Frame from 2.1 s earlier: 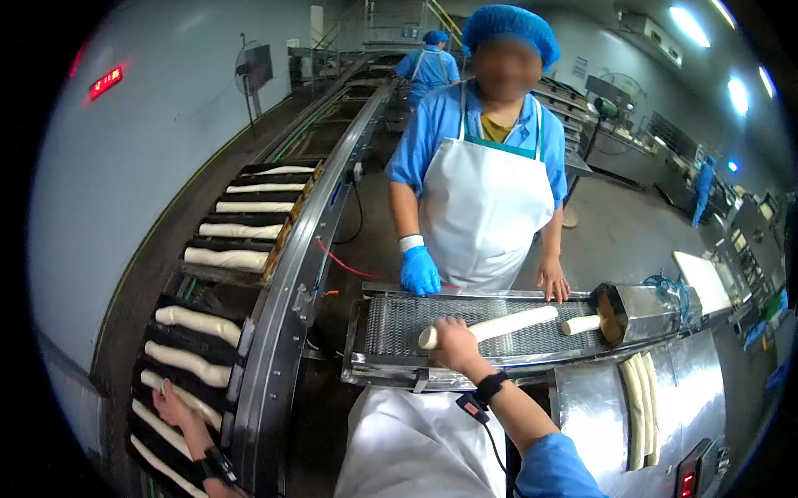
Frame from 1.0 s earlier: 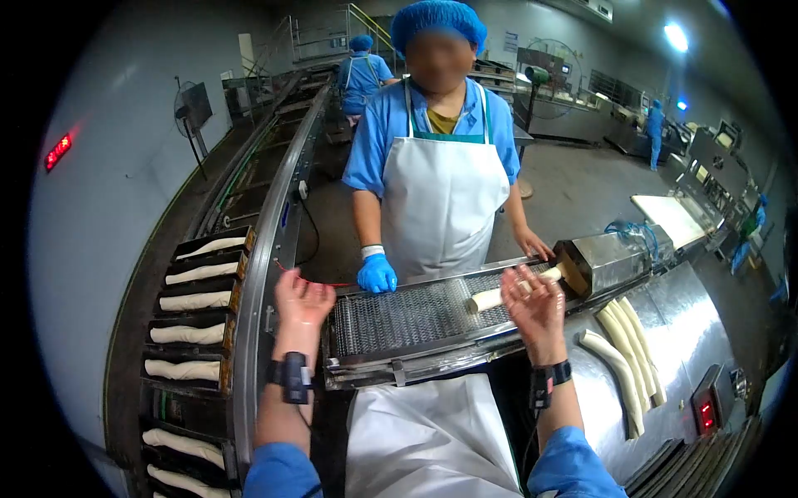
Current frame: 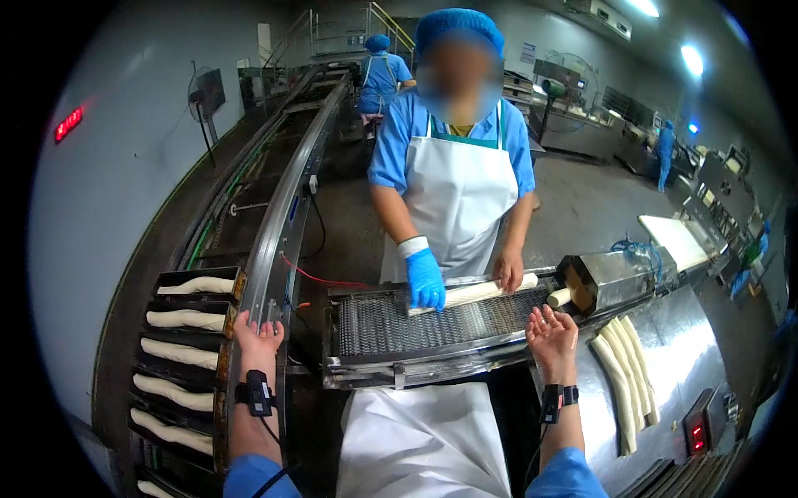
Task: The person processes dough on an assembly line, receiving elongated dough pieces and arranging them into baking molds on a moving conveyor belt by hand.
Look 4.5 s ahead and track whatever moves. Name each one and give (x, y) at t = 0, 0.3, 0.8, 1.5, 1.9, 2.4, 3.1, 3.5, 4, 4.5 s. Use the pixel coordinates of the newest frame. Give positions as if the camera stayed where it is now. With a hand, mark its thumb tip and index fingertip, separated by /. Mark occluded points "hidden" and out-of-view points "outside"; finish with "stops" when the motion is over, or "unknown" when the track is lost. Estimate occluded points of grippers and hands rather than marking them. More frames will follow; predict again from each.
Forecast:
flattened dough strip: hidden hidden hidden hidden hidden (472, 252) (472, 252) (472, 252) (472, 252) (457, 276)
left hand: (242, 309)/(254, 316) (235, 320)/(243, 323) (235, 314)/(238, 314) (266, 357)/(262, 334) (262, 354)/(258, 332) (263, 354)/(259, 332) stops
right hand: (557, 312)/(546, 307) (571, 322)/(561, 317) (592, 337)/(583, 333) (523, 356)/(537, 337) (528, 376)/(557, 341) (525, 370)/(550, 332) (526, 370)/(551, 332) (526, 370)/(551, 332) (528, 369)/(554, 333) (459, 319)/(465, 290)

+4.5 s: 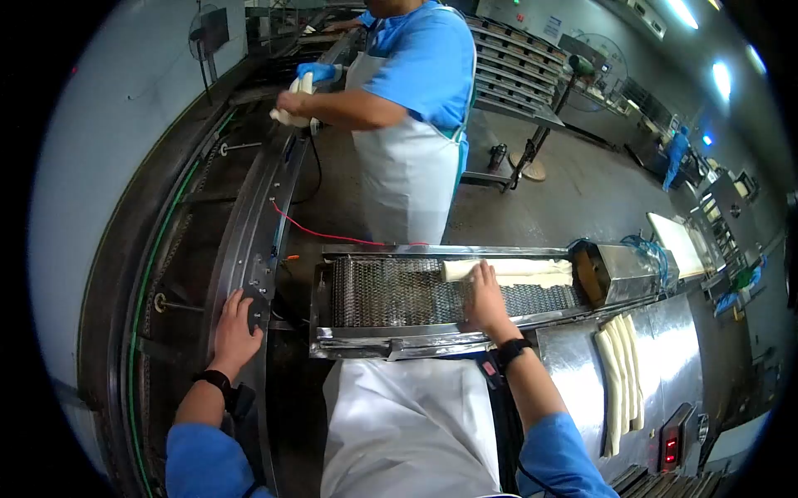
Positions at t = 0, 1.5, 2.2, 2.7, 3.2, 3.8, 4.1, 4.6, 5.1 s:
long dough log: (612, 388) (612, 388) (612, 388) (608, 384) (607, 360) (554, 327) (183, 426) (158, 343) (151, 322)
long dough log: (621, 375) (621, 375) (621, 375) (620, 377) (621, 364) (562, 284) (244, 241) (170, 300) (170, 300)
flattened dough strip: (507, 270) (683, 370) (661, 382) stops
left hand: (253, 331)/(248, 303) (257, 344)/(248, 313) (265, 381)/(255, 345) (269, 371)/(259, 338) (271, 369)/(261, 336) (205, 325)/(181, 310) (186, 332)/(165, 329) (186, 321)/(162, 312) (206, 321)/(182, 301)
right hand: (468, 297)/(478, 265) (737, 317)/(736, 313) (631, 391)/(640, 403) (578, 427)/(607, 408) (590, 403)/(603, 392) (604, 350)/(578, 310) (428, 431)/(305, 270) (578, 336)/(562, 315) (615, 405)/(636, 391)

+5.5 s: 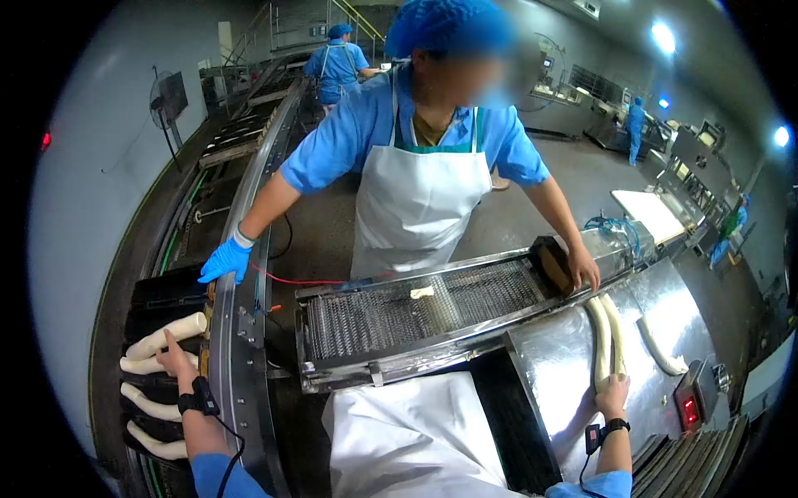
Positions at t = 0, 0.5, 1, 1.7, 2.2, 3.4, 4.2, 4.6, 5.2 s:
long dough log: (150, 365) (150, 365) (150, 365) (164, 362) (160, 324) stops
long dough log: (167, 336) (166, 329) (155, 311) (168, 281) stops
long dough log: (602, 342) (591, 342) (586, 345) (586, 345) (586, 345) (544, 341) (165, 226) stops
long dough log: (151, 406) (151, 406) (151, 406) (151, 406) (153, 389) (161, 370) stops
long dough log: (156, 444) (156, 444) (156, 444) (156, 444) (156, 444) (156, 409) (152, 402) (144, 401) (126, 346)
small dough scrap: (423, 293) (423, 293) (423, 293) (280, 270) hidden hidden hidden hidden hidden
left hand: (165, 329)/(161, 348) (145, 327)/(151, 333) (160, 317)/(147, 326) (158, 373)/(139, 366) (174, 381)/(173, 381) (184, 401)/(167, 406) (190, 407)/(178, 410) (184, 406)/(168, 401) (151, 377)/(143, 377)
right hand: (603, 393)/(609, 382) (582, 394)/(595, 383) (381, 320)/(364, 296) (331, 327)/(331, 317) (614, 328)/(619, 328) (551, 362)/(539, 354) (604, 363)/(614, 361) (601, 399)/(608, 397) (511, 381)/(516, 357)

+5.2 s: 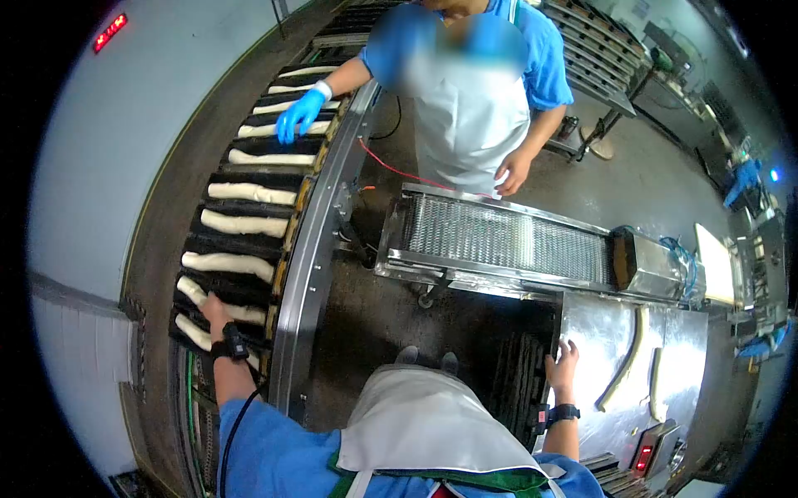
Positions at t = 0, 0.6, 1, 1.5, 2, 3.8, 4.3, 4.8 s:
long dough log: (630, 359) (630, 359) (630, 359) (644, 346) (639, 327) (255, 174) (238, 191) (241, 197)
long dough log: (227, 263) (215, 299) (198, 325) (151, 365) (151, 365) hidden hidden hidden
long dough log: (214, 305) (172, 328) (172, 328) (172, 328) (172, 328) hidden hidden hidden
left hand: (217, 294)/(206, 292) (199, 285)/(190, 283) (202, 318)/(202, 322) (195, 400)/(185, 395) (258, 315)/(256, 296) (271, 180)/(274, 182) (264, 209)/(257, 210) (286, 239)/(278, 219)
right hand: (548, 360)/(561, 341) (538, 369)/(549, 354) (574, 380)/(586, 369) (621, 392)/(632, 392) (613, 354)/(612, 359) (591, 86)/(606, 72) (538, 173)/(540, 160) (568, 138)/(576, 131)

